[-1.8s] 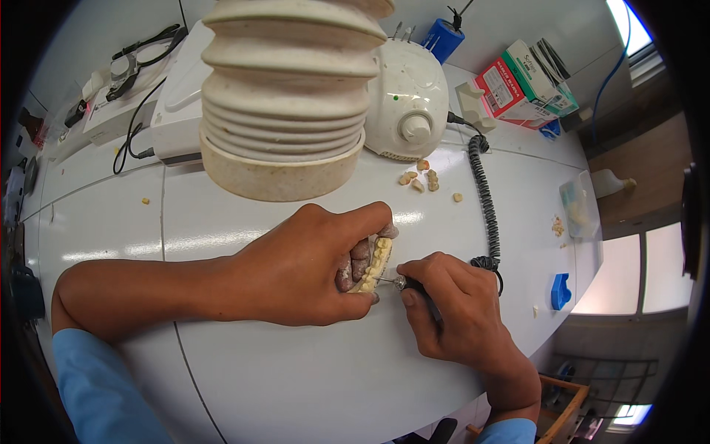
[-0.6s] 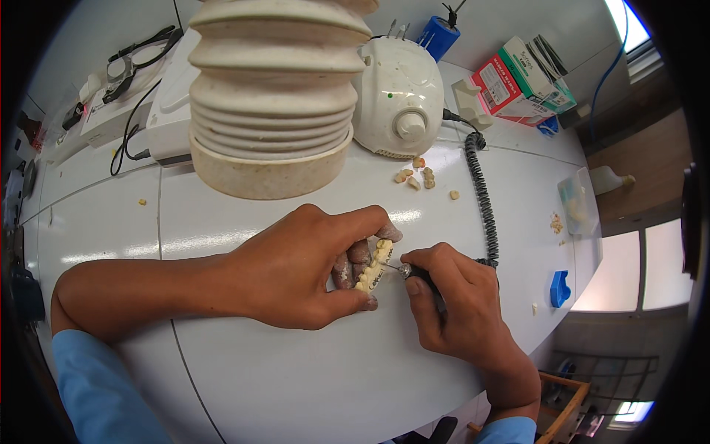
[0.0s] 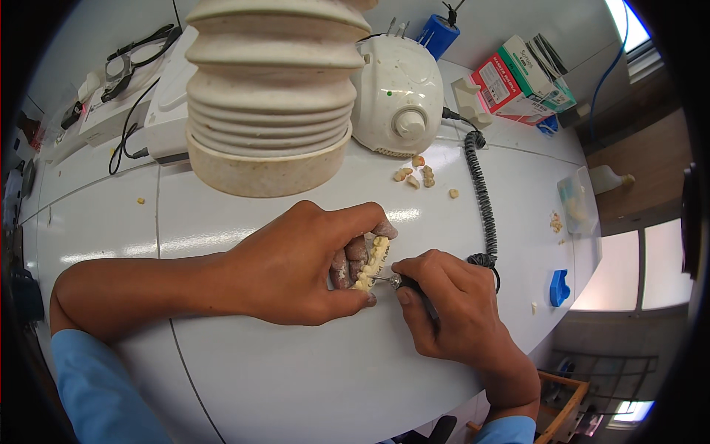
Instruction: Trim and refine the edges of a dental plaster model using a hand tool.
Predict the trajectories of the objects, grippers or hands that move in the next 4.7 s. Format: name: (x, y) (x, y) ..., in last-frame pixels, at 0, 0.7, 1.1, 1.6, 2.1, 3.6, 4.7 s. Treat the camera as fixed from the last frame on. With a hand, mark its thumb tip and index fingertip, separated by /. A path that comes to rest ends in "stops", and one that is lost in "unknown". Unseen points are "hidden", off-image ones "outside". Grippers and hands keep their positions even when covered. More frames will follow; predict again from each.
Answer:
black rotary handpiece: (420, 290) (422, 283) (434, 273) (434, 274) (431, 277) (440, 278) (426, 286)
right hand: (403, 287)/(405, 276) (403, 287)/(407, 273) (416, 275)/(415, 261) (414, 276)/(413, 262) (412, 284)/(414, 266) (413, 287)/(423, 267) (408, 292)/(409, 276)

